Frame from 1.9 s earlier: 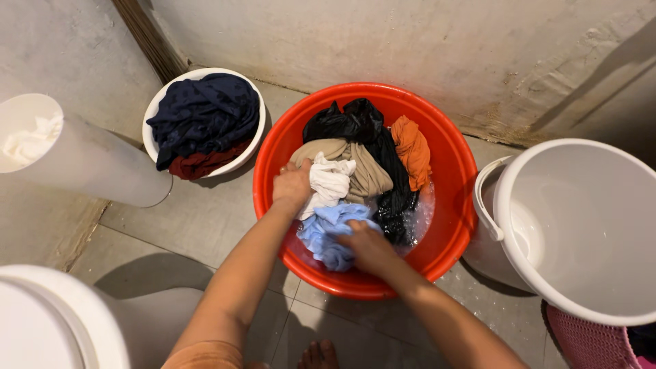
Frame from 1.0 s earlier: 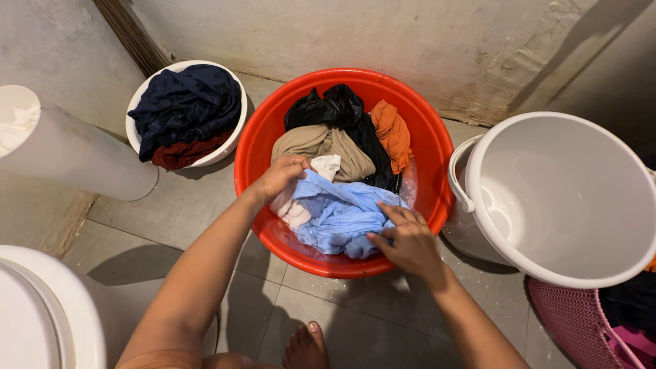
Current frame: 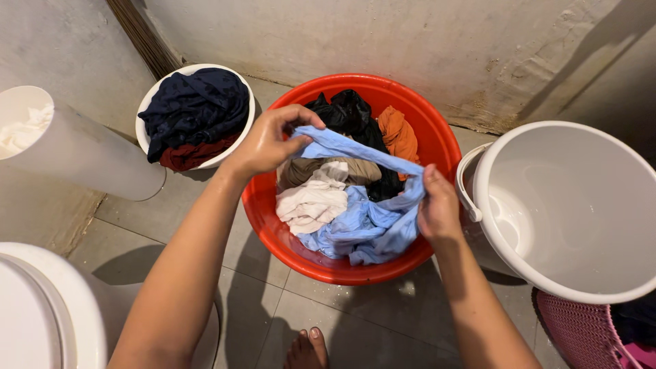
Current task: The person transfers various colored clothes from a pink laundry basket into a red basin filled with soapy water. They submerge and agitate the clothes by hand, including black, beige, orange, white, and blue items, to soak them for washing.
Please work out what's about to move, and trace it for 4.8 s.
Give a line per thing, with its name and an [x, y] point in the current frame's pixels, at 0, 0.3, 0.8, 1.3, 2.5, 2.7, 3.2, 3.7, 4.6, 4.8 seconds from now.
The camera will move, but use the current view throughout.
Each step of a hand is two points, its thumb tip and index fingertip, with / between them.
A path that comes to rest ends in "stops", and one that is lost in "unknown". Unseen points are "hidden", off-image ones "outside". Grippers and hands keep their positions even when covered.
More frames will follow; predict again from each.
light blue garment: [374, 210] [375, 194] [377, 189] [379, 180] [355, 169] [355, 169] [354, 174] [413, 207] [406, 188] [401, 187]
left hand: [308, 142]/[316, 132] [298, 138]/[297, 138] [285, 135]/[287, 121] [302, 104]/[282, 110] [290, 105]/[301, 75] [294, 107]/[311, 80] [290, 104]/[306, 82] [462, 350]/[494, 338] [382, 167]/[391, 165] [371, 158]/[381, 156]
right hand: [428, 170]/[416, 175] [438, 164]/[431, 167] [435, 154]/[438, 160] [427, 172]/[419, 165] [417, 208]/[412, 215] [421, 208]/[414, 214] [413, 214]/[419, 209] [447, 193]/[410, 174] [483, 159]/[467, 156] [477, 163]/[462, 156]

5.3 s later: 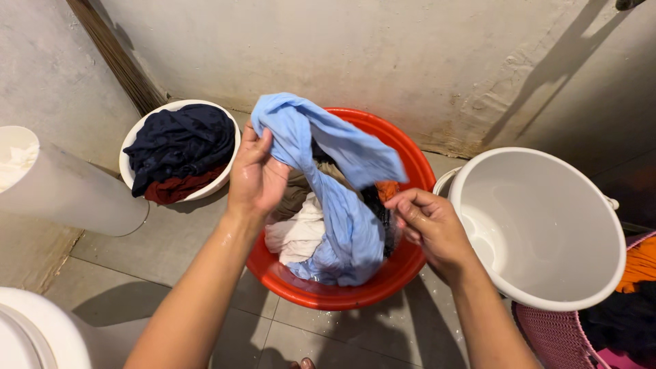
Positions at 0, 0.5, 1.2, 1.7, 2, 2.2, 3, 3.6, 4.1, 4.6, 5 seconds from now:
light blue garment: [330, 190] [333, 207] [341, 244] [337, 237] [358, 203] [350, 229] [343, 238] [360, 232] [339, 241] stops
left hand: [274, 132]/[277, 111] [275, 147]/[279, 134] [312, 243]/[305, 243] [333, 219]/[325, 213] [331, 161]/[337, 162] [322, 208]/[316, 207] [301, 212]/[301, 212] [308, 201]/[309, 199] [327, 272]/[322, 227] [320, 252]/[327, 224] [325, 247]/[329, 226]
right hand: [399, 206]/[388, 206] [366, 205]/[365, 201] [376, 265]/[374, 273] [349, 223]/[352, 220] [402, 187]/[399, 182] [362, 250]/[365, 242] [381, 198]/[382, 194] [428, 194]/[426, 195] [356, 241]/[365, 214] [345, 240]/[354, 218] [347, 239]/[357, 211]

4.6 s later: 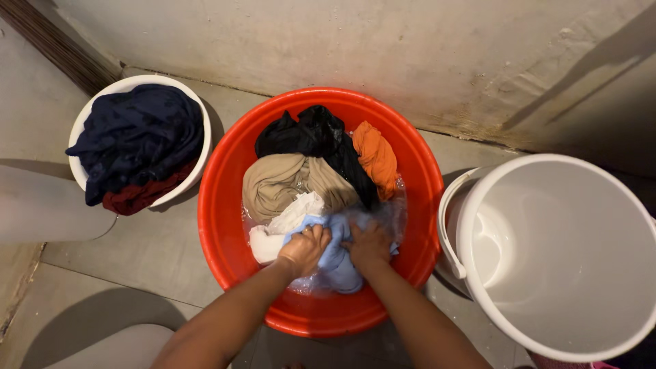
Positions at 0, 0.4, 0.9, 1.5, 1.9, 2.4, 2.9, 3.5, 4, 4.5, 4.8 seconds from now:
light blue garment: [336, 251] [337, 250] [381, 233] [351, 248] [326, 242] [328, 245] [345, 255] [362, 261] [370, 221] [384, 239] [384, 239]
white cloth: [284, 225] [284, 225] [312, 258] [280, 205] [276, 218] [276, 218] [276, 218] [282, 202] [293, 218] stops
left hand: [313, 260]/[321, 229] [320, 252]/[323, 228] [302, 263]/[308, 261] [272, 243]/[270, 218] [310, 287]/[290, 256] [319, 288]/[298, 262] [304, 287]/[308, 247] [302, 218]/[305, 184] [354, 277]/[370, 267] [397, 242]/[410, 229] [435, 249]/[451, 240]
right hand: [342, 245]/[352, 218] [344, 245]/[354, 212] [421, 199]/[420, 176] [318, 293]/[320, 255] [337, 287]/[327, 228] [345, 254]/[332, 225] [369, 269]/[350, 240] [405, 291]/[380, 272] outside [636, 333]/outside outside

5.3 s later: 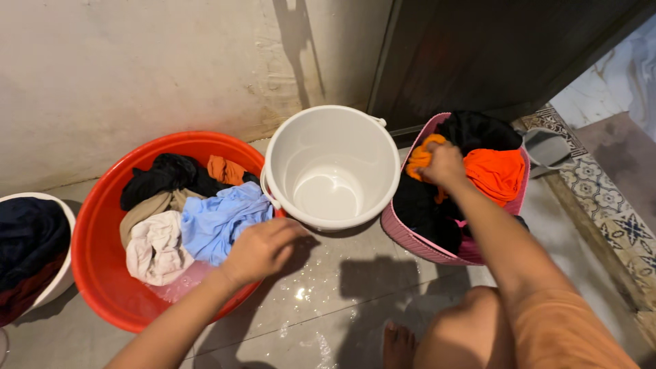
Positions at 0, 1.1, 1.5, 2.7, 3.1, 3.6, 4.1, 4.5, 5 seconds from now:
yellow-orange garment: [425, 157] [442, 180] [410, 178] [337, 309] [316, 351] [245, 291] [180, 289] stops
black garment with white label: [425, 207] [425, 207] [425, 207] [425, 207] [425, 207] [425, 207] [425, 207] [426, 190] [515, 125]
left hand: [288, 248]/[303, 234] [388, 214]/[417, 166] [316, 178]/[346, 158] [347, 242]/[340, 259] [339, 312]/[336, 310] [217, 243]/[211, 236] [148, 258]/[168, 271] [305, 252]/[309, 240] [452, 233]/[392, 131]
right hand: [418, 169]/[431, 142] [503, 141]/[477, 123] [463, 155]/[445, 126] [332, 365]/[318, 338] outside [277, 324]/[268, 312] [435, 191]/[433, 162] [441, 186]/[441, 161] [591, 119]/[594, 63]

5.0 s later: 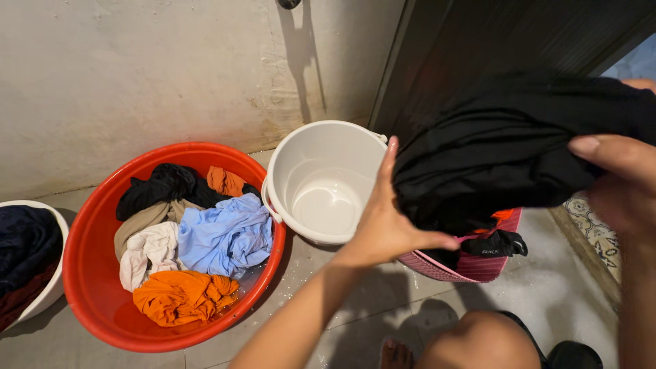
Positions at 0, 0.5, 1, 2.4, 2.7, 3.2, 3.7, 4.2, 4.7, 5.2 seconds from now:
yellow-orange garment: [184, 296] [184, 296] [184, 296] [184, 296] [184, 296] [184, 296] [184, 296] [196, 284] [181, 290] [187, 287]
black garment with white label: [507, 149] [424, 180] [371, 264] [300, 256] [213, 286] [228, 302] [234, 294] [213, 304] [228, 289] [228, 289]
left hand: [447, 247]/[393, 148] [383, 190]/[370, 156] [384, 299]/[443, 323] [267, 311]/[290, 288] [194, 330]/[196, 297] [202, 325]/[207, 291] [203, 311]/[205, 286] [166, 288]/[167, 283] [178, 298]/[163, 293] [165, 289]/[161, 284]
right hand: [577, 146]/[580, 95] [506, 197]/[463, 183] [439, 228]/[403, 211] [317, 217]/[305, 200] [227, 279]/[219, 261] [239, 280]/[240, 275] [242, 279]/[236, 274] [242, 287]/[228, 287] [229, 294]/[243, 289] [231, 287]/[243, 282]

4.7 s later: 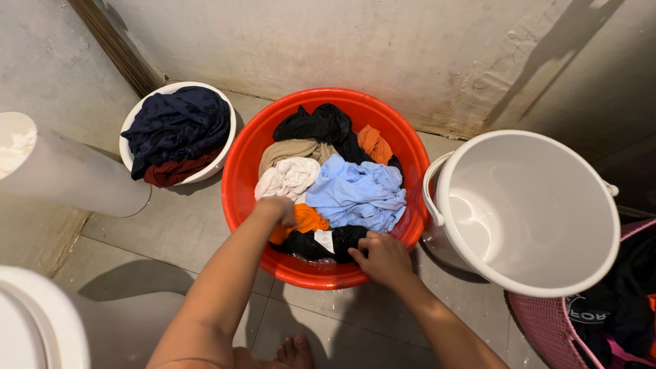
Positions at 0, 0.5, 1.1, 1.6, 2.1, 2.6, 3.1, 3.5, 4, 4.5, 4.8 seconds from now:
light blue garment: [357, 193] [357, 193] [371, 200] [347, 185] [352, 196] [362, 190] [402, 202] stops
yellow-orange garment: [302, 220] [303, 219] [283, 215] stops
bright red-orange garment: outside outside outside outside outside outside outside [533, 209] [304, 255] [305, 245] [309, 247]
black sock with lettering: outside outside outside outside outside outside outside outside outside [654, 347] hidden
left hand: [295, 225]/[284, 213] [282, 209]/[280, 203] [350, 211]/[360, 200] [313, 179]/[318, 163] [326, 258]/[340, 213] [341, 220]/[340, 201] [470, 252]/[485, 203] [519, 233]/[537, 142] [301, 242]/[304, 232] [324, 236]/[319, 232] [317, 251]/[316, 247]
right hand: [351, 252]/[364, 254] [354, 246]/[366, 249] [355, 245]/[366, 248] [356, 243]/[365, 246] [417, 277]/[411, 266] outside outside [630, 266]/[620, 173] outside outside [589, 317]/[611, 273]

